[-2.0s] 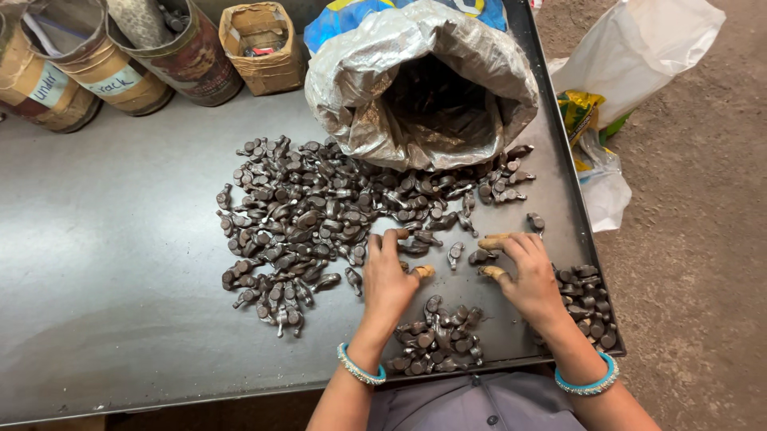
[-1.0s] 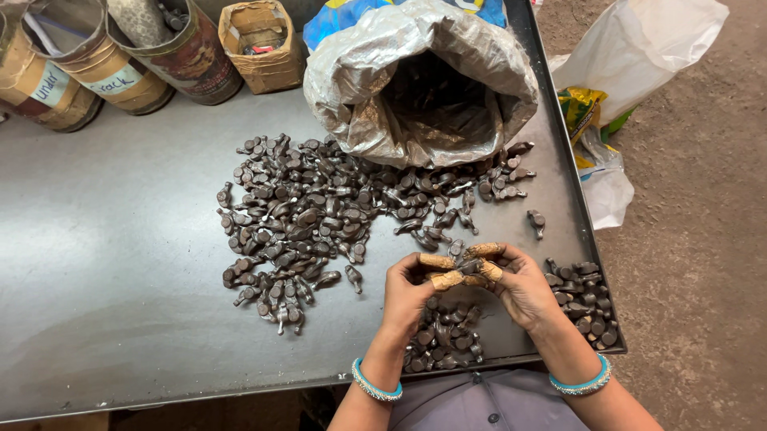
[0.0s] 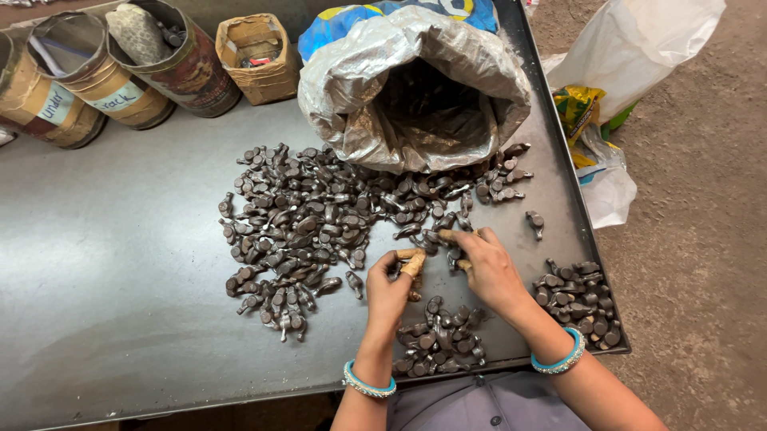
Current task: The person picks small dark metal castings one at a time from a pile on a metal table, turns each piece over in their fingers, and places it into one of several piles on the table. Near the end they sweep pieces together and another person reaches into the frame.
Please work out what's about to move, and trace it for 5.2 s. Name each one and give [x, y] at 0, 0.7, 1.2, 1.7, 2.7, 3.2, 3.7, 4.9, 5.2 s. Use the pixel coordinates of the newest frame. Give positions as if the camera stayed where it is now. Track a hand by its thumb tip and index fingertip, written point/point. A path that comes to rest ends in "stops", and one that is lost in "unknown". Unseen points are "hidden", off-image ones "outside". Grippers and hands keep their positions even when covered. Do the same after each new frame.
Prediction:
dark metal casting: [454, 256] [477, 272] hidden hidden hidden hidden hidden hidden hidden
dark metal casting: [424, 244] [431, 248] [436, 256] [446, 266] hidden hidden hidden hidden hidden
dark metal casting: hidden hidden hidden [446, 223] [446, 223] [454, 239] [459, 260] hidden hidden
left hand: [415, 263]/[413, 255] [426, 266]/[417, 246] [416, 266]/[411, 254] [423, 270]/[422, 255] [459, 297]/[451, 292] [449, 302]/[451, 292] [433, 266]/[428, 254] [435, 254]/[437, 254] [426, 265]/[414, 247]
right hand: [473, 261]/[449, 231] [490, 271]/[483, 261] [469, 286]/[464, 263] [464, 271]/[459, 251] [459, 239]/[457, 210] [464, 248]/[456, 222] [478, 267]/[471, 236] [465, 232]/[480, 203] [474, 241]/[477, 215]

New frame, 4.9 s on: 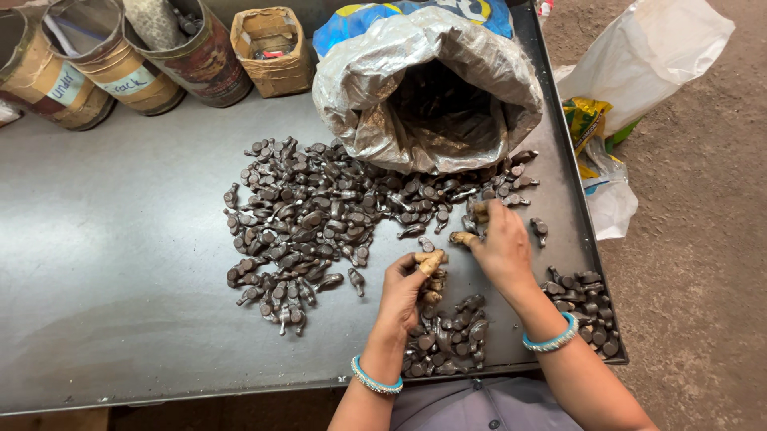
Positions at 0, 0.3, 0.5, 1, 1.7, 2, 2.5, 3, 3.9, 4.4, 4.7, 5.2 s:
dark metal casting: [427, 245] [427, 245] [439, 247] [452, 244] [447, 247] [461, 254] [479, 271] [484, 275] [476, 272] hidden hidden hidden
dark metal casting: [471, 224] [477, 233] [480, 254] [483, 259] hidden hidden hidden hidden hidden hidden hidden hidden
dark metal casting: hidden hidden hidden hidden [416, 229] [416, 229] [430, 233] [439, 238] [439, 238] [454, 242] [463, 244] [475, 254]
left hand: [435, 256]/[437, 256] [426, 267]/[415, 248] [442, 270]/[434, 249] [443, 264]/[445, 256] [415, 250]/[411, 233] [418, 254]/[403, 231] [436, 260]/[422, 238] [435, 265]/[430, 254] [446, 270]/[459, 278] [375, 250]/[397, 267] [380, 254]/[400, 267] [390, 253]/[410, 269]
right hand: [467, 236]/[484, 208] [475, 245]/[479, 220] [493, 262]/[494, 235] [499, 265]/[490, 245] [445, 252]/[447, 234] [473, 253]/[469, 235] [498, 270]/[488, 255] [498, 274]/[498, 254] [486, 269]/[478, 264] [454, 246]/[428, 233] [466, 252]/[465, 232] [488, 256]/[475, 242]

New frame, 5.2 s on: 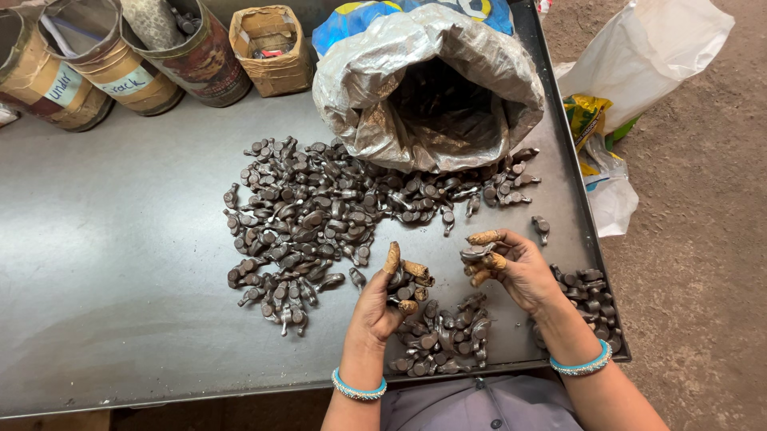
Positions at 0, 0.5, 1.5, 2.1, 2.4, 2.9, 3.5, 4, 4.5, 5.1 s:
dark metal casting: [476, 253] [466, 274] hidden hidden hidden hidden hidden hidden hidden hidden
dark metal casting: hidden hidden hidden [481, 252] [471, 261] [433, 285] hidden hidden hidden hidden
dark metal casting: hidden hidden hidden hidden hidden hidden [450, 230] [463, 261] [437, 275] [402, 259]
left hand: [391, 252]/[411, 268] [422, 255]/[453, 262] [415, 227]/[392, 178] [446, 261]/[428, 220] [455, 284]/[448, 252] [417, 294]/[423, 278] [441, 290]/[434, 270] [446, 266]/[446, 251] [417, 258]/[426, 260] [383, 254]/[396, 253]
right hand: [489, 254]/[476, 241] [474, 260]/[467, 266] [453, 192]/[439, 178] [496, 255]/[500, 234] [487, 268]/[489, 243] [457, 248]/[454, 217] [460, 230]/[463, 212] [482, 256]/[470, 255] [459, 264]/[457, 262] [464, 245]/[464, 231]

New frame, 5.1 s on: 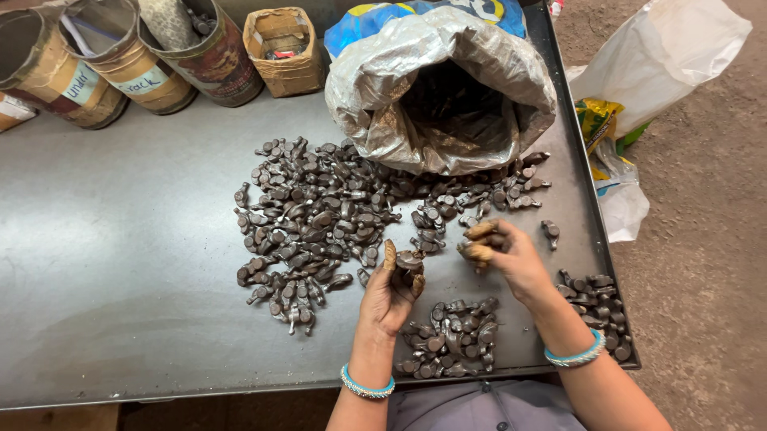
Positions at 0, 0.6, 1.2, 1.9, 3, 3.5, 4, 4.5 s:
dark metal casting: [469, 248] [485, 264] hidden hidden hidden hidden hidden hidden
dark metal casting: hidden [472, 223] [473, 224] [481, 244] hidden hidden hidden hidden
dark metal casting: hidden hidden hidden [480, 217] [480, 217] [478, 239] [485, 269] hidden
left hand: [390, 255]/[403, 255] [399, 252]/[418, 254] [437, 255]/[448, 260] [447, 255]/[438, 237] [423, 252]/[442, 268] [387, 249]/[409, 245] [424, 253]/[449, 264] [415, 263]/[420, 252]
right hand: [471, 248]/[472, 234] [503, 262]/[488, 247] [475, 236]/[473, 218] [496, 240]/[497, 225] [479, 240]/[479, 219] [488, 249]/[489, 235] [500, 267]/[482, 260] [455, 256]/[452, 231]

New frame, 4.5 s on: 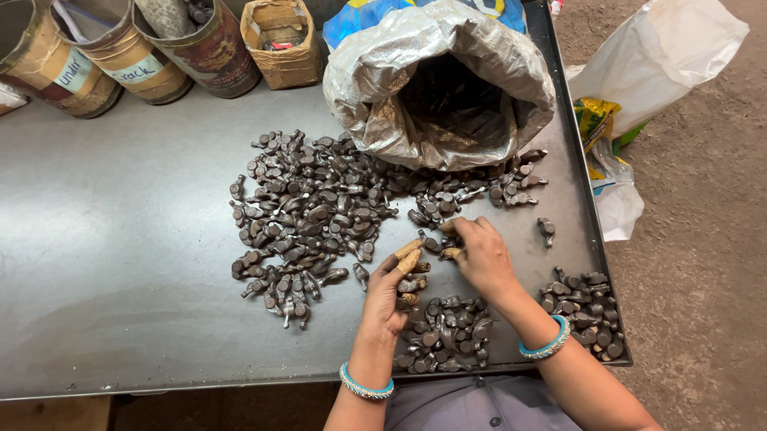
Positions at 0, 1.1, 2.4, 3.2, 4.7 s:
dark metal casting: [451, 243] [478, 274] hidden hidden hidden
dark metal casting: [430, 243] [430, 243] [480, 243] hidden hidden
left hand: [411, 259]/[416, 248] [449, 267]/[459, 269] [407, 248]/[431, 263] [448, 116]/[443, 98] [452, 263]/[454, 258]
right hand: [451, 252]/[448, 227] [491, 263]/[483, 261] [488, 240]/[468, 235] [480, 158]/[493, 128] [486, 267]/[475, 262]

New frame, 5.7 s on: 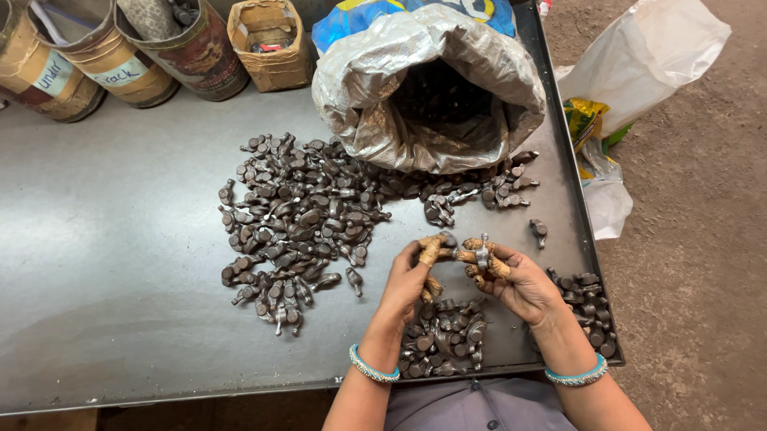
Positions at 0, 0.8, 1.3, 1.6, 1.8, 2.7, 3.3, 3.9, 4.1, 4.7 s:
dark metal casting: [447, 239] [447, 239] [447, 239] [447, 239] [447, 239] [450, 239] [464, 262] hidden hidden hidden
dark metal casting: hidden hidden hidden hidden hidden hidden [444, 216] [444, 216] [445, 214] [465, 254]
left hand: [435, 254]/[441, 244] [433, 255]/[441, 256] [429, 255]/[435, 253] [430, 256]/[439, 258] [430, 256]/[439, 259] [421, 263]/[426, 264] [443, 265]/[443, 267] [429, 244]/[443, 261] [429, 239]/[427, 222] [439, 237]/[435, 215]
right hand: [494, 260]/[475, 244] [488, 268]/[483, 244] [488, 270]/[481, 247] [488, 271]/[483, 250] [489, 272]/[487, 250] [443, 243]/[453, 226] [480, 259]/[471, 246] [458, 248]/[454, 233] [454, 230]/[452, 200] [468, 270]/[469, 242]

